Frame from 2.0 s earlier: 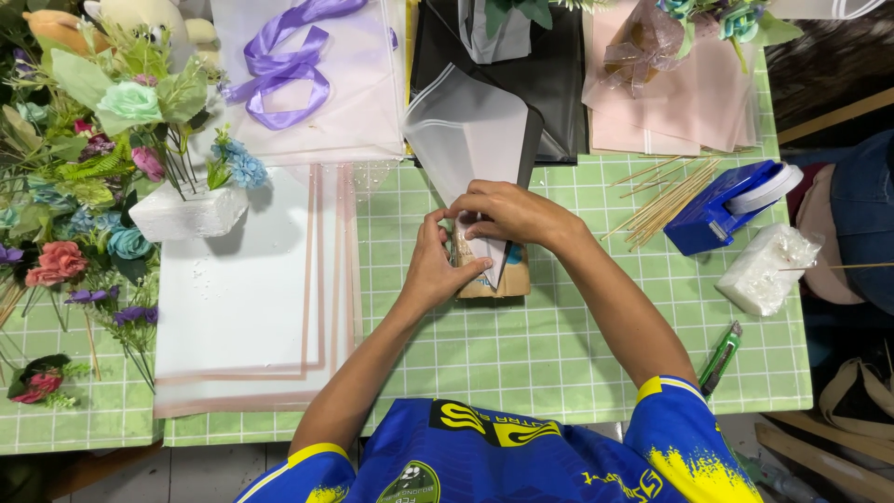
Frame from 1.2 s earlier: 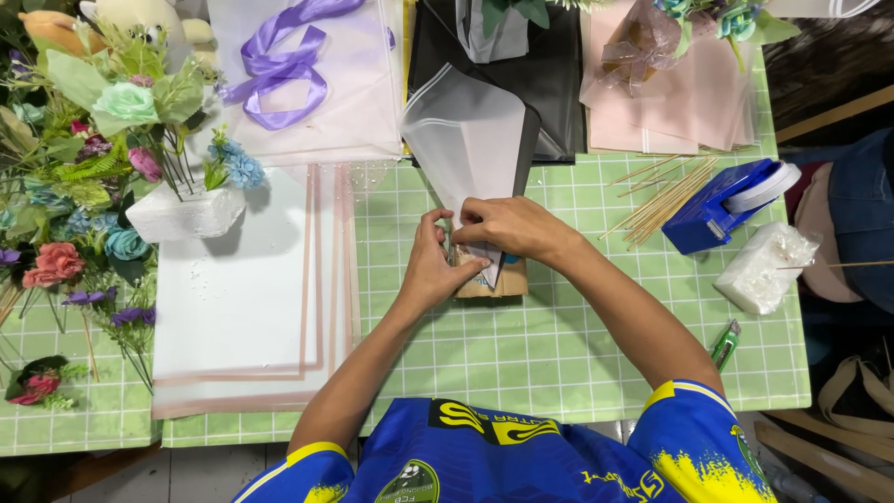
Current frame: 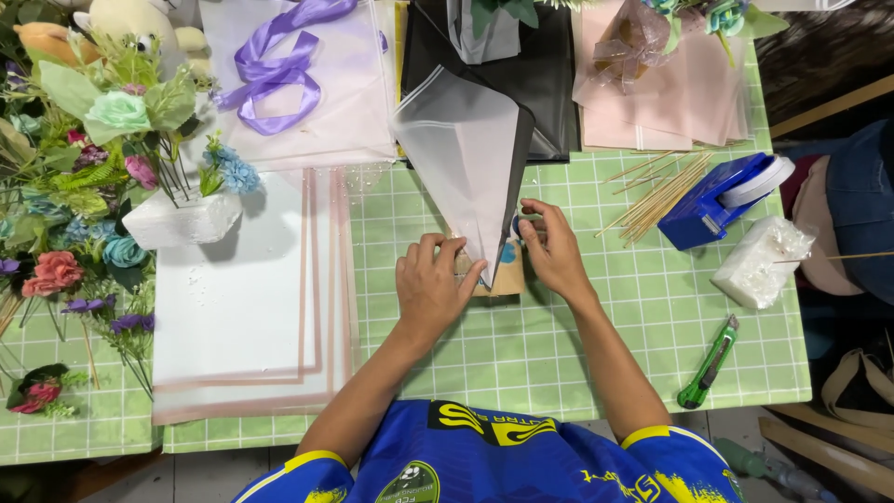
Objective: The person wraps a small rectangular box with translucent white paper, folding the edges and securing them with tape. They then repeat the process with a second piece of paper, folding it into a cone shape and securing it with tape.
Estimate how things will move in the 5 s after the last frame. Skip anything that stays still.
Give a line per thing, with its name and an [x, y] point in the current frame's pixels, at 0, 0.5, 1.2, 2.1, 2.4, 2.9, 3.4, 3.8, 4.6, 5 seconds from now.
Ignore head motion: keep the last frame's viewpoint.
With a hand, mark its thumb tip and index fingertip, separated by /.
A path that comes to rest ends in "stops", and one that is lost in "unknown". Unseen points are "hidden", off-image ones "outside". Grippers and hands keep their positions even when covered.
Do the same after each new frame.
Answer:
cardboard box with black and white paper cones attached: [483, 238] [484, 238] [484, 244] [504, 241] [470, 243] [468, 240] [452, 240] [416, 208] [339, 162] [330, 163]
left hand: [482, 264]/[460, 245] [485, 267]/[459, 244] [491, 282]/[455, 246] [529, 308]/[486, 209] [492, 261]/[440, 217] [461, 249]/[449, 231] [459, 263]/[423, 214] [423, 233]/[383, 179] [334, 166]/[291, 160] [384, 152]/[384, 124]
right hand: [524, 221]/[523, 200] [500, 230]/[516, 211] [510, 238]/[522, 206] [500, 251]/[521, 194] [477, 273]/[473, 226] [515, 241]/[514, 218] [483, 244]/[487, 217] [447, 213]/[458, 178] [464, 193]/[457, 179] [575, 126]/[581, 118]

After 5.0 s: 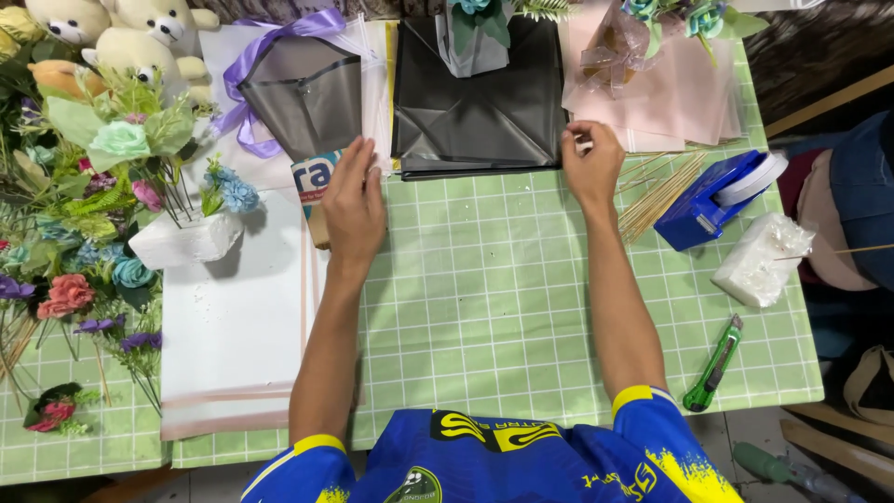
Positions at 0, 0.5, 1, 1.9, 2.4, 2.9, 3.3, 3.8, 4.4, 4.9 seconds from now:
cardboard box with black and white paper cones attached: [324, 179] [347, 177] stops
translucent pale pink wrapping sheet: [636, 101] [636, 101] [672, 91] [668, 80] [596, 198] [575, 213] [574, 214] [556, 223] [634, 168] [526, 172]
small pink-wrapped flower bouquet: [626, 43] [626, 43] [645, 36] [649, 25] [646, 20] [643, 26] [647, 33] stops
left hand: [373, 167]/[371, 140] [574, 114]/[570, 96] [608, 20]/[596, 37] [631, 37]/[622, 1] [630, 25]/[619, 12] [635, 61]/outside [586, 165]/[577, 126] [555, 233]/[539, 193] [580, 307]/[564, 203] [457, 216]/[463, 187]
right hand: [564, 134]/[568, 126] [573, 108]/[587, 88] [591, 103]/[588, 101] [596, 113]/[588, 100] [535, 272]/[515, 240] [513, 283]/[523, 251] [619, 274]/[661, 262] [630, 261]/[651, 250] [658, 252]/[678, 253] [468, 292]/[459, 240]

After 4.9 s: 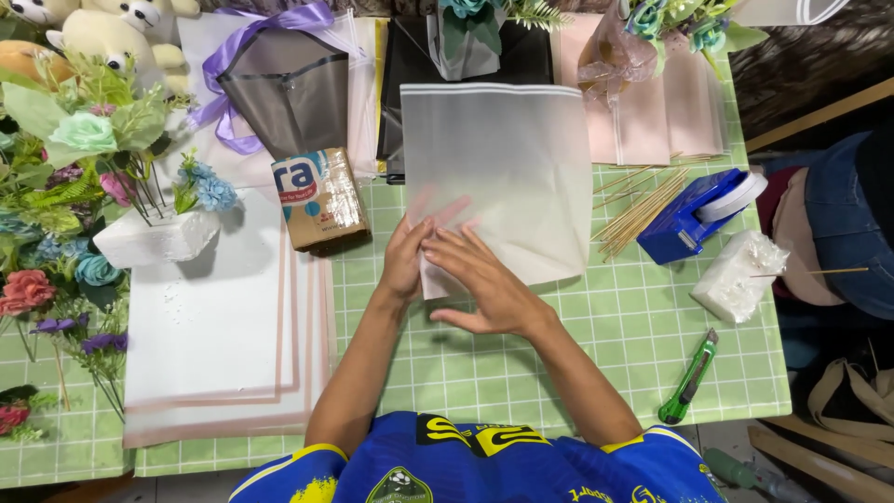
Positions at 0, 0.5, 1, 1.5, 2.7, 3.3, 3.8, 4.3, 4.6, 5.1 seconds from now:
translucent pale pink wrapping sheet: [496, 184] [479, 207] [465, 184] [463, 188] [464, 189] [470, 198] [470, 196] [481, 187] stops
left hand: [428, 225]/[435, 195] [410, 222]/[406, 193] [419, 219]/[417, 197] [394, 210]/[402, 201] [411, 225]/[401, 203] [406, 217]/[378, 190] [408, 224]/[365, 186] [419, 221]/[362, 183] [444, 233]/[435, 195] [441, 227]/[402, 185]
right hand: [433, 306]/[425, 253] [495, 241]/[493, 213] [487, 226]/[484, 198] [460, 248]/[464, 213] [461, 244]/[467, 214] [469, 250]/[482, 224] [471, 248]/[485, 222] [477, 241]/[493, 211] stops

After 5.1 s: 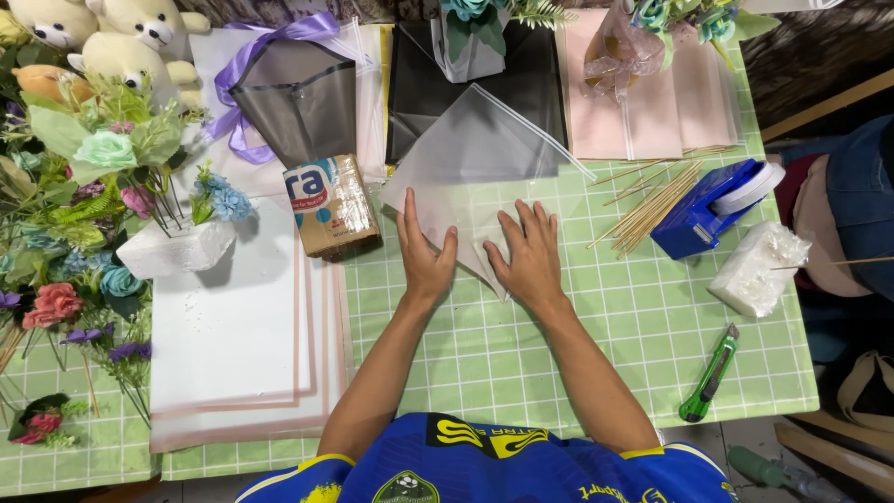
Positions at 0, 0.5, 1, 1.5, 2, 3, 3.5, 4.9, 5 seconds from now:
cardboard box with black and white paper cones attached: [328, 189] [328, 189] [328, 189] [328, 189] [328, 189] [328, 189] [321, 193] [495, 245] [504, 250]
translucent pale pink wrapping sheet: [487, 189] [492, 185] [494, 187] [494, 188] [501, 177] [598, 150] [611, 175] stops
left hand: [451, 230]/[411, 190] [425, 220]/[430, 199] [439, 226]/[439, 235] [450, 228]/[418, 208] [463, 233]/[445, 234] [467, 235]/[466, 243] [366, 220]/[299, 190] [505, 259]/[466, 222] [510, 264]/[473, 227]
right hand: [484, 244]/[500, 214] [489, 240]/[507, 211] [497, 234]/[504, 245] [490, 238]/[502, 217] [481, 269]/[488, 218] [601, 251]/[618, 229] [545, 252]/[564, 212] [515, 275]/[516, 203] [524, 275]/[519, 206]

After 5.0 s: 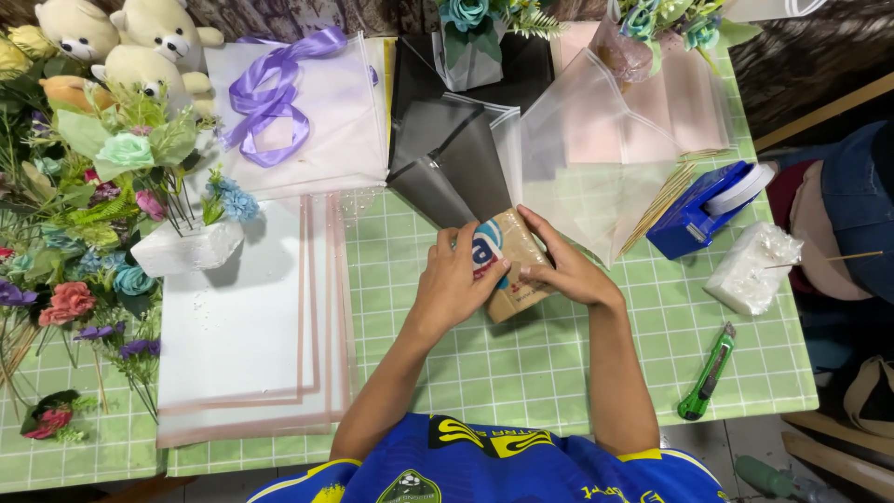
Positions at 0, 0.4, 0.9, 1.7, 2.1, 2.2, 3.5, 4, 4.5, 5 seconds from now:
cardboard box with black and white paper cones attached: [503, 247] [524, 246] [545, 237] [547, 236] [547, 236] [547, 236] [547, 236] [547, 236] [544, 236] [596, 204]
translucent white wrapping sheet: [298, 115] [298, 115] [298, 115] [296, 116] [292, 116] [294, 120] [364, 99] [416, 205] [428, 221] [431, 230]
purple satin ribbon: [271, 98] [271, 98] [271, 98] [271, 98] [271, 98] [271, 98] [320, 95] [327, 103] stops
left hand: [509, 259]/[473, 226] [479, 244]/[454, 222] [384, 184]/[376, 165] [386, 170]/[374, 166] [380, 167]/[374, 169] [375, 162]/[371, 166] [351, 172]/[319, 137] [364, 171]/[354, 151] [396, 223]/[399, 197] [400, 229]/[405, 204]
right hand: [522, 271]/[518, 206] [542, 257]/[542, 211] [563, 240]/[580, 210] [420, 250]/[418, 226] [383, 190]/[379, 168] [385, 177]/[382, 160] [420, 75]/[407, 72] [495, 224]/[500, 190] [510, 280]/[558, 226] [579, 251]/[615, 194]

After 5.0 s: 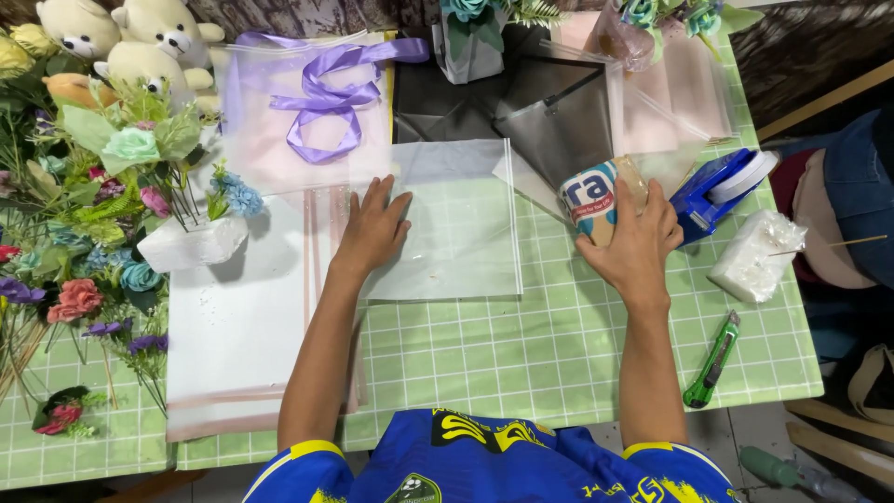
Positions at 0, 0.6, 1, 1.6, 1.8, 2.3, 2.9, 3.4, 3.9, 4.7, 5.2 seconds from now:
translucent white wrapping sheet: [436, 221] [449, 222] [450, 219] [489, 159] [482, 163] [454, 174] [459, 199] [459, 206] [466, 202] [480, 201] [463, 206]
left hand: [404, 222]/[408, 197] [434, 233]/[427, 203] [437, 228]/[422, 197] [493, 246]/[504, 191] [440, 233]/[436, 182] [393, 211]/[387, 201] [402, 229]/[370, 193] [409, 231]/[365, 199] [416, 223]/[402, 205] [455, 240]/[444, 207] [457, 242]/[445, 209]
right hand: [583, 240]/[619, 183] [532, 254]/[552, 221] [524, 253]/[540, 219] [525, 212]/[524, 184] [528, 206]/[515, 177] [507, 211]/[556, 179] [501, 223]/[516, 195] [483, 226]/[507, 198] [505, 222]/[525, 193] [508, 222]/[517, 203] [502, 224]/[495, 204]

